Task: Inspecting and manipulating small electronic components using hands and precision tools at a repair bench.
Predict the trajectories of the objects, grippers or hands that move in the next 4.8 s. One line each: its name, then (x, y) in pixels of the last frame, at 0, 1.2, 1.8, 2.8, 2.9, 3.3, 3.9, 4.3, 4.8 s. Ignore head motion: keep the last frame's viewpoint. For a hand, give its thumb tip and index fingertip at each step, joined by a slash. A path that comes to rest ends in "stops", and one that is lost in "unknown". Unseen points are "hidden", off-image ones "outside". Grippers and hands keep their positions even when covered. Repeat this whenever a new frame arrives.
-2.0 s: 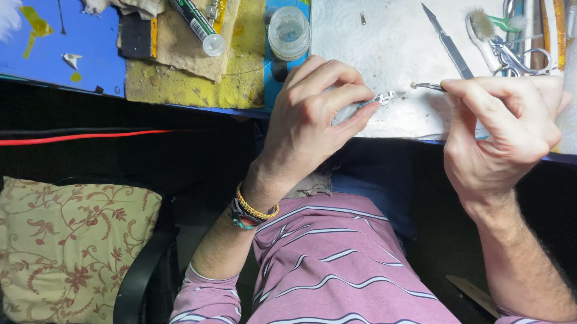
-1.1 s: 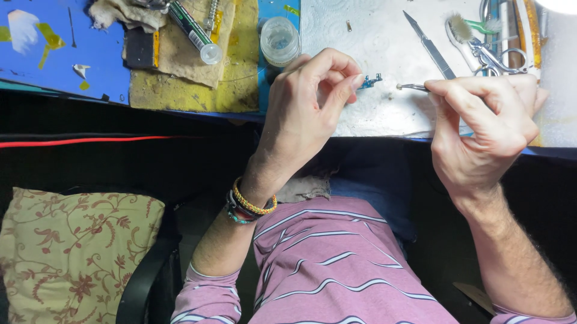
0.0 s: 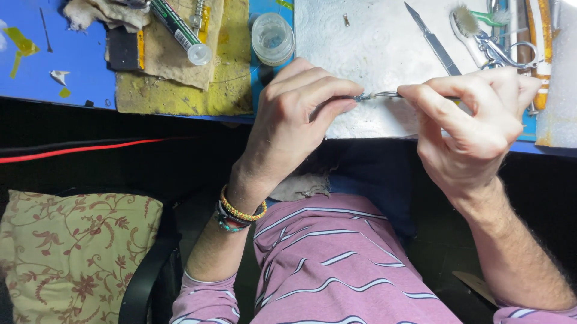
curved metal tweezers: (397, 95) (389, 99) (388, 100) (387, 91) (382, 91) (386, 92) (384, 93) (386, 91) (407, 91)
left hand: (361, 98)/(359, 94) (357, 101)/(359, 96) (357, 100)/(360, 93) (358, 102)/(360, 82) stops
right hand: (424, 83)/(402, 87) (423, 86)/(395, 93) (422, 89)/(392, 95) (416, 78)/(392, 84) (412, 81)/(386, 84) (414, 81)/(391, 84) (415, 82)/(390, 86) (420, 79)/(392, 85) (437, 86)/(414, 86)

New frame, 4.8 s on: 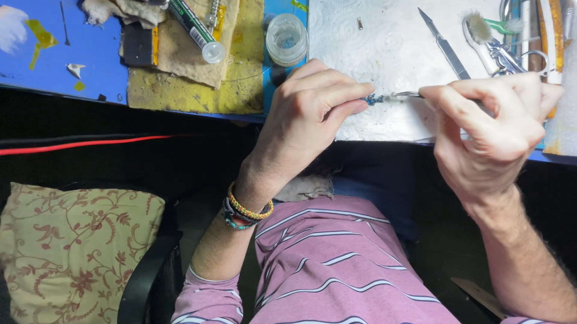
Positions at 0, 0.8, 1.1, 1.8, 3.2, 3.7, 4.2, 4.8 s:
small blue circuit board: (372, 99) (371, 101) (371, 92) (372, 92) (373, 92) (375, 99) (369, 80) (390, 103)
curved metal tweezers: (417, 95) (409, 96) (426, 92) (416, 94) (421, 93) (421, 93) (456, 72) (456, 68)
left hand: (369, 103)/(372, 88) (369, 103)/(372, 93) (371, 100)/(371, 86) (372, 98)/(371, 83) (373, 100)/(372, 87) (376, 103)/(378, 91) (372, 87)/(368, 75) (391, 94)/(388, 64)
right hand: (447, 90)/(425, 90) (434, 87)/(415, 92) (444, 84)/(432, 88) (439, 87)/(424, 89) (437, 82)/(429, 86) (438, 84)/(427, 86) (471, 65)/(467, 62) (468, 61)/(466, 62)

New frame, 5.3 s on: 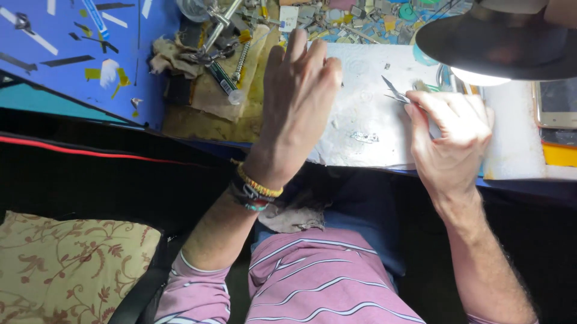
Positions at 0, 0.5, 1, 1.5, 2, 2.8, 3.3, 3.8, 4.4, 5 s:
curved metal tweezers: (407, 101) (408, 108) (405, 110) (429, 117) stops
blue AUX-IN cable pouch: hidden outside outside outside outside (337, 238) (385, 265) (385, 252) (387, 232) (370, 216)
left hand: (331, 79)/(320, 79) (365, 120)/(369, 103) (291, 135)/(283, 148) (292, 138)/(287, 145) (288, 143)/(285, 151) (320, 196)/(328, 180) (374, 243)/(376, 243) (386, 247)/(382, 249) (387, 226)/(377, 229) (362, 225)/(356, 228)
right hand: (410, 102)/(409, 94) (416, 106)/(412, 102) (409, 115)/(411, 106) outside outside (353, 186)/(363, 160) (391, 226)/(395, 226) (386, 234)/(408, 221) (389, 223)/(399, 220) (378, 222)/(377, 229)

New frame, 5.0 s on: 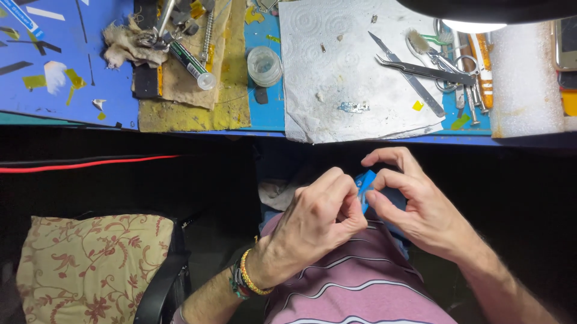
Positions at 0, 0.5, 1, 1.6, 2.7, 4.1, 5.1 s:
blue AUX-IN cable pouch: (364, 189) (372, 197) (372, 174) (391, 87) (402, 96) (452, 133) (497, 118)
left hand: (354, 201)/(347, 206) (344, 195)/(353, 184) (323, 162)/(332, 153) (335, 99)/(351, 84) (355, 99)/(357, 105) (358, 130)/(362, 137) (367, 109)/(348, 125)
right hand: (370, 196)/(371, 203) (363, 193)/(364, 199) (357, 222)/(394, 140) (389, 103)/(402, 58) (395, 111)/(415, 54) (435, 146)/(464, 101) (428, 143)/(442, 105)

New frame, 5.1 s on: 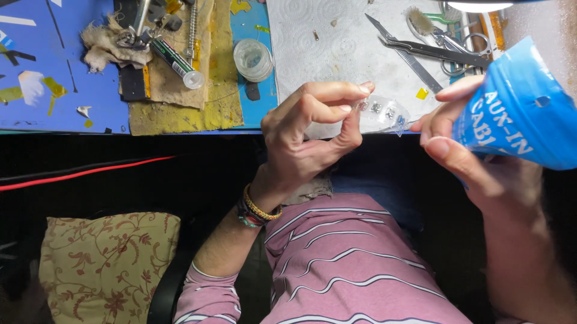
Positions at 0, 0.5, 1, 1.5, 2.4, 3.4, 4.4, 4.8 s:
blue AUX-IN cable pouch: (509, 112) (490, 97) (491, 93) (489, 97) (493, 99) (494, 133) (496, 174) (508, 179)
clear plastic strip of small connectors: (380, 111) (381, 106) (390, 103) (391, 108) (389, 107) (404, 131) (407, 144) (410, 147)
left hand: (362, 106)/(340, 125) (373, 117)/(366, 124) (379, 113)/(348, 75) (379, 116)/(346, 80) (378, 117)/(347, 82) (383, 118)/(367, 114) (391, 129)/(372, 134) (386, 140)/(373, 149)
right hand: (432, 140)/(447, 97) (412, 122)/(427, 87) (417, 119)/(429, 87) (413, 122)/(425, 91) (415, 120)/(431, 91) (415, 129)/(410, 115) (409, 129)/(454, 121) (428, 130)/(446, 125)

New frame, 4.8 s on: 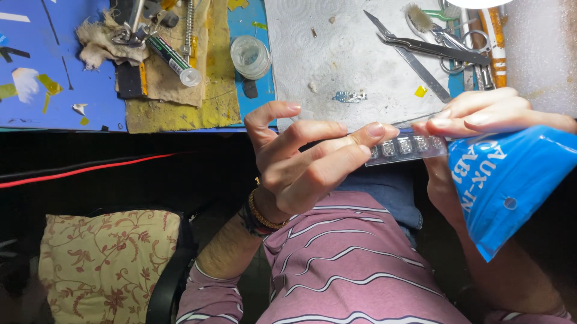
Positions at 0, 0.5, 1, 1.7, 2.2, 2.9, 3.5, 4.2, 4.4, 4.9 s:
blue AUX-IN cable pouch: (503, 180) (503, 185) (506, 176) (454, 135) (426, 21) (419, 78) stops
clear plastic strip of small connectors: (405, 148) (399, 146) (400, 145) (385, 112) (317, 84) (320, 108) (351, 94) (321, 85) (318, 86) (316, 86)
left hand: (381, 141)/(366, 150) (361, 129)/(357, 143) (380, 117)/(363, 140) (387, 126)/(380, 117) (309, 90)/(322, 78) (346, 114)/(338, 106) (348, 95)/(352, 76) (323, 96)/(325, 81) (321, 96)/(322, 82) (317, 98)/(319, 90)
right hand: (424, 130)/(442, 125) (422, 133)/(443, 130) (428, 124)/(434, 130) (395, 118)/(435, 96) (417, 44)/(473, 6) (358, 116)/(356, 89) (358, 113)/(360, 108) (337, 73)/(324, 76) (331, 74)/(322, 80) (322, 79)/(327, 80)

